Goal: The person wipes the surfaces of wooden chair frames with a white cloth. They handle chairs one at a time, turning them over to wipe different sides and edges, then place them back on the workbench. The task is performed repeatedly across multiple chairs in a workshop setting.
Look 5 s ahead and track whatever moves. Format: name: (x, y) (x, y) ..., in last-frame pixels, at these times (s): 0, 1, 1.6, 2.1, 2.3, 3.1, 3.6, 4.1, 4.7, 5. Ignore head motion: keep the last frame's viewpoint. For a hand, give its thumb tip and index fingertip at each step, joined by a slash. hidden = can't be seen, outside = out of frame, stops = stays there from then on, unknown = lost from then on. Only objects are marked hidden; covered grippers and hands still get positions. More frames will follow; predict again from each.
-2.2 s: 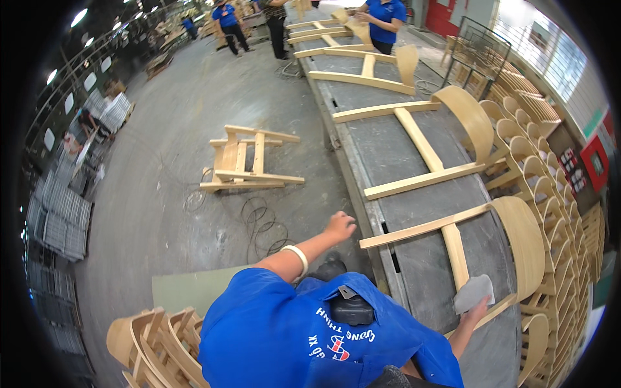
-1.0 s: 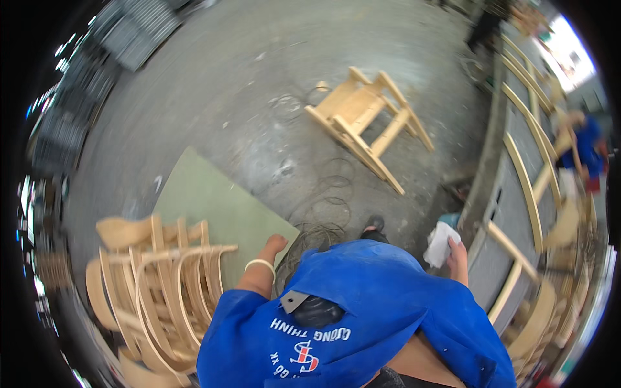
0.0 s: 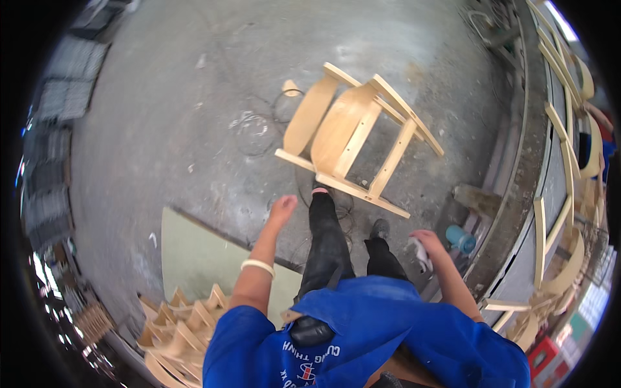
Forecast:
white cloth: (420, 253) (355, 225) (440, 198) (463, 223) (465, 223) (459, 223) (464, 226) (468, 229) (465, 224) (473, 229)
wooden chair frame: (374, 147) (376, 149) (461, 182) (465, 197) (463, 193) (464, 195) (475, 198) (476, 197) (481, 187) (478, 189)
wooden chair frame: (325, 116) (325, 116) (325, 116) (346, 138) (346, 138) (374, 121) (414, 147) (412, 151) (418, 146) (423, 147)
left hand: (296, 200)/(294, 196) (326, 143)/(320, 142) (433, 210)/(436, 198) (274, 157)/(278, 163) (279, 157)/(284, 161) (307, 143)/(303, 145) (379, 211)/(359, 188) (394, 116)/(388, 109) (400, 137)/(393, 129) (404, 138)/(398, 130)
right hand: (414, 232)/(410, 235) (357, 203)/(354, 207) (443, 169)/(460, 164) (479, 192)/(480, 194) (482, 193)/(483, 194) (471, 195)/(477, 192) (477, 200)/(483, 196) (480, 202)/(486, 200) (470, 196)/(473, 198) (474, 200)/(476, 200)

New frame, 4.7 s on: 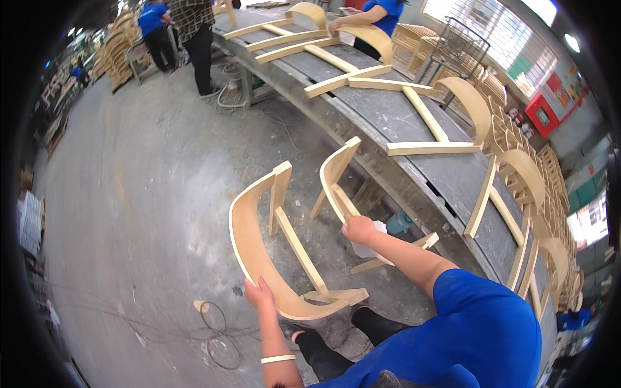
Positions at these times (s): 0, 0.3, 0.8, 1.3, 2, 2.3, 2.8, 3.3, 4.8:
white cloth: (369, 241) (378, 232) (388, 214) (393, 211) (336, 315) (344, 306) (373, 288) (372, 286) (422, 335)
wooden chair frame: (347, 202) (351, 204) (356, 204) (362, 195) (377, 209) stops
wooden chair frame: (283, 254) (292, 247) (305, 246) (312, 245) (325, 244) (340, 245) (366, 226) (369, 224) (376, 225)
left hand: (260, 277)/(253, 278) (263, 274)/(255, 275) (266, 271)/(257, 269) (274, 267)/(263, 266) (275, 247)/(274, 242) (290, 246)/(288, 237) (319, 240)/(313, 232) (318, 237)/(311, 229) (315, 309)/(305, 309)
right hand: (343, 228)/(349, 222) (349, 224)/(352, 219) (357, 212)/(360, 212) (366, 203)/(368, 203) (334, 288)/(329, 295) (348, 285)/(342, 287) (375, 268)/(370, 270) (373, 266)/(368, 269) (417, 319)/(420, 322)

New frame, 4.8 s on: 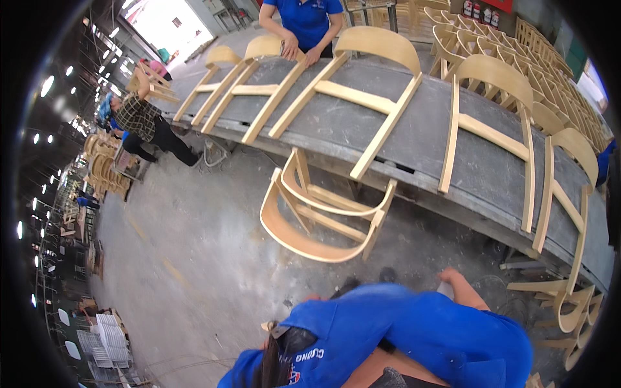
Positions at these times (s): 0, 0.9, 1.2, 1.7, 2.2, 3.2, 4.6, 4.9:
white cloth: (445, 289) (421, 291) (453, 289) (484, 283) (530, 263) (543, 325) (573, 252) (577, 249)
left hand: (325, 300)/(319, 302) (403, 300)/(413, 288) (446, 289)/(452, 281) (481, 270)/(481, 264) (483, 196)/(479, 198) (526, 205)/(523, 191) (542, 195)/(538, 186) (544, 186)/(538, 182)
right hand: (434, 276)/(441, 277) (457, 283)/(450, 280) (464, 291)/(462, 283) (493, 280)/(488, 271) (537, 262)/(534, 257) (548, 329)/(542, 330) (578, 253)/(572, 258) (583, 252)/(575, 257)

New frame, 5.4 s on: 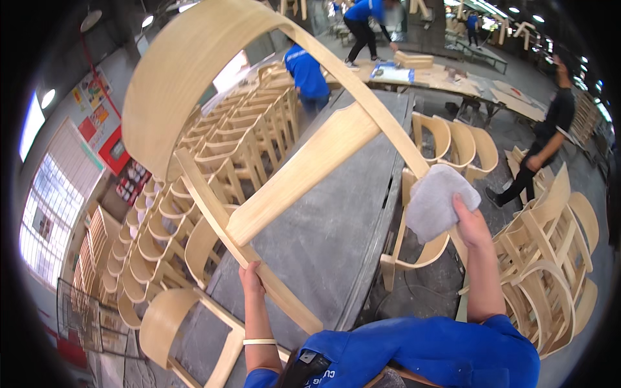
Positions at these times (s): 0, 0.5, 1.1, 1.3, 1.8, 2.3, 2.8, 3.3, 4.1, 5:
white cloth: (440, 201) (523, 164) (590, 243) (583, 258) hidden hidden hidden hidden hidden hidden
wooden chair frame: (301, 173) (405, 163) (561, 129) (565, 158) (582, 190) (603, 258) (586, 277) (580, 277) (576, 275) (581, 276)
left hand: (256, 265)/(254, 258) (291, 202)/(286, 185) (573, 165)/(572, 147) (582, 181)/(575, 165) (586, 200)/(582, 187) unknown
right hand: (451, 194)/(443, 185) (543, 165)/(534, 151) (594, 260)/(591, 245) (592, 282)/(590, 272) unknown

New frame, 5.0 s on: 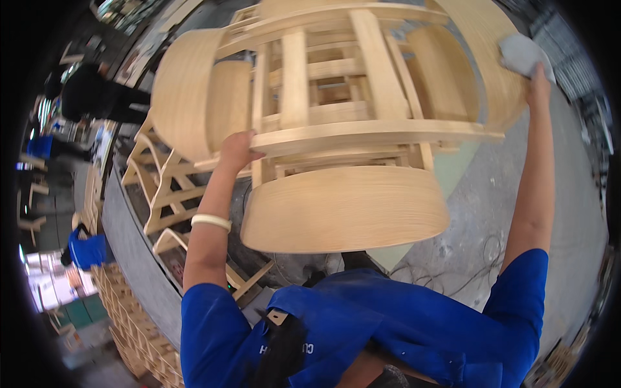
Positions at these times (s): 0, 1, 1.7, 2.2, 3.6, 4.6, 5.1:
white cloth: (525, 55) hidden (256, 367) (256, 360) (196, 385) (215, 367) (196, 362)
wooden chair frame: (380, 68) (186, 271) stops
left hand: (259, 155)/(254, 139) (266, 361)/(259, 359) outside outside outside outside unknown

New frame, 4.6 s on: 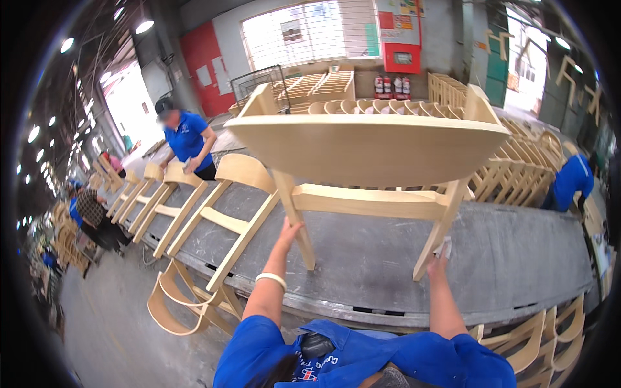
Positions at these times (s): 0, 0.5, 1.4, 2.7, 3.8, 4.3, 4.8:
white cloth: (443, 248) (470, 246) (550, 294) (250, 313) (570, 258) hidden hidden
wooden chair frame: (369, 202) (374, 229) (356, 230) (336, 258) (385, 258) (386, 275) (379, 248)
left hand: (301, 221)/(294, 211) (236, 194)/(219, 171) (252, 178)/(238, 160) (239, 261)/(207, 226) (207, 265)/(187, 259) (194, 256)/(160, 237) (202, 237)/(160, 203)
right hand: (439, 245)/(439, 242) (475, 242)/(469, 241) (552, 299)/(565, 275) (224, 330)/(195, 281) (569, 271)/(568, 240) (547, 218)/(545, 203) (519, 193)/(526, 171)

